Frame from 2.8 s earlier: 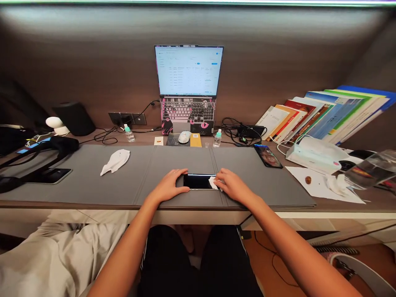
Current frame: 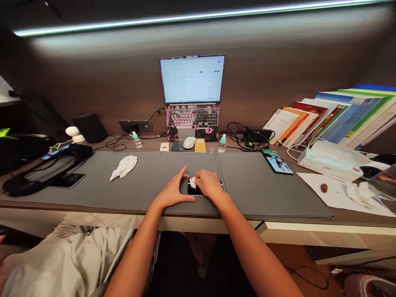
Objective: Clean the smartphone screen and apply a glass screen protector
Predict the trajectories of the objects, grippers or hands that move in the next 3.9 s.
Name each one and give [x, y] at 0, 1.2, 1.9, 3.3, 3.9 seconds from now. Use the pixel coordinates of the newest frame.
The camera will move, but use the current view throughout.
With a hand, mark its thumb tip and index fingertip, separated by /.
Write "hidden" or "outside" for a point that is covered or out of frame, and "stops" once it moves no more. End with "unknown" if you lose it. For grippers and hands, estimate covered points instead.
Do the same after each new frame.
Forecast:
crumpled white tissue: [193, 182] [221, 196] [218, 187] [211, 179] [207, 195]
left hand: [193, 198]/[187, 165] [191, 195]/[189, 169] [191, 193]/[189, 169] [191, 193]/[191, 181] [190, 193]/[191, 181]
right hand: [193, 181]/[194, 174] [224, 190]/[226, 196] [222, 183]/[223, 188] [203, 198]/[211, 182] [195, 205]/[204, 189]

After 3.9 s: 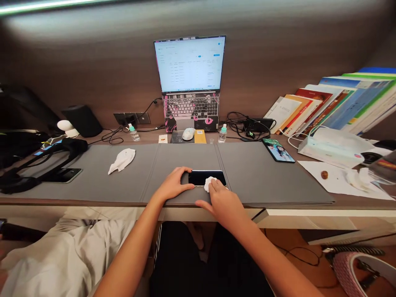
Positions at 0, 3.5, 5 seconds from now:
crumpled white tissue: [209, 184] [195, 172] [200, 174]
right hand: [197, 195]/[205, 179] [190, 182]/[194, 173] [194, 184]/[198, 171]

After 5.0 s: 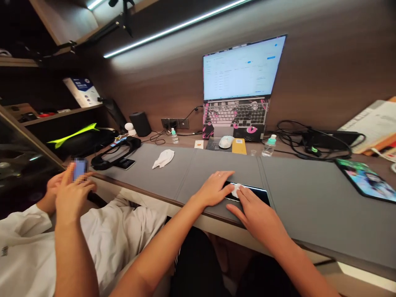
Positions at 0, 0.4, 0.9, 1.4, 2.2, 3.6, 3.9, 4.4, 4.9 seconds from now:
crumpled white tissue: [236, 191] [230, 194] [228, 181] [231, 185] [257, 202] [243, 189] [223, 189] [258, 207] [259, 203]
left hand: [235, 187]/[235, 178] [192, 182]/[198, 182] [120, 180]/[154, 181] [225, 179]/[232, 180] [232, 196]/[230, 180] [230, 201]/[228, 176] [228, 196]/[227, 175] [229, 203]/[229, 180] [228, 200]/[228, 179]
right hand: [228, 201]/[233, 188] [225, 204]/[230, 189] [223, 197]/[226, 184] [220, 201]/[225, 187] [259, 207]/[250, 203] [250, 194]/[245, 197] [230, 194]/[225, 196] [270, 212]/[256, 206] [265, 210]/[260, 209]

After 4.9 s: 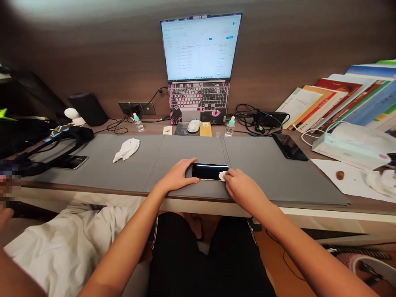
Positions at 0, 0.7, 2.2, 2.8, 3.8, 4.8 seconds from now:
crumpled white tissue: [223, 176] [198, 169] [251, 160] stops
left hand: [198, 179]/[198, 159] [199, 178]/[198, 159] [196, 180]/[195, 155] stops
right hand: [227, 180]/[224, 181] [201, 175]/[200, 174] [198, 165]/[194, 164] [192, 162]/[193, 165] [187, 164]/[192, 164] [196, 164]/[194, 167]

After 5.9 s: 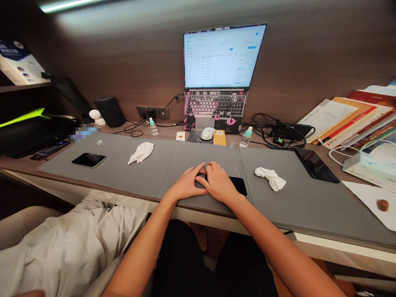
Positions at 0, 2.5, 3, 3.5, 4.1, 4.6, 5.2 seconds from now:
clear glass screen protector: hidden hidden hidden hidden [223, 184] [225, 181] [225, 173]
left hand: [207, 191]/[206, 163] [74, 162]/[92, 152] [117, 171]/[118, 171] unknown
right hand: [197, 176]/[204, 172] [199, 174]/[205, 172] [199, 174]/[205, 172] [200, 175]/[205, 174] [241, 195]/[239, 175] [242, 186]/[237, 174] [246, 172]/[238, 172]

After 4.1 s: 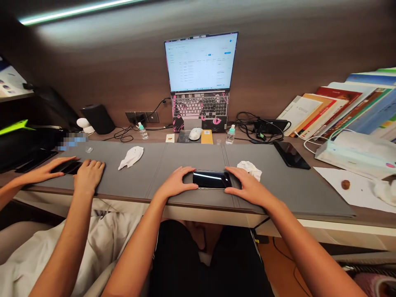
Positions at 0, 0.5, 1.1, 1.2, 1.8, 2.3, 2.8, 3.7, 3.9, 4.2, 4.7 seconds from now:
crumpled white tissue: [250, 169] [250, 169] [250, 169] [250, 169] [247, 163] [238, 167] [216, 178] [207, 180] [201, 178] [202, 181] [195, 179]
clear glass screen protector: [210, 179] [212, 176] [211, 168] [212, 167] stops
left hand: [197, 186]/[197, 170] [196, 179]/[196, 165] [193, 168]/[197, 167] [193, 167]/[196, 164] [196, 176]/[194, 163] [198, 187]/[198, 170] [198, 186]/[198, 170] [197, 188]/[197, 169] [197, 186]/[198, 170] [195, 179]/[196, 170] [197, 188]/[197, 166]
right hand: [226, 187]/[224, 169] [227, 178]/[222, 169] [229, 166]/[223, 167] [229, 164]/[224, 165] [249, 163]/[249, 156] [244, 170]/[239, 169] [219, 183]/[215, 175] [213, 178]/[207, 180] [206, 176]/[202, 179] [206, 177]/[202, 181] [199, 177]/[195, 178]

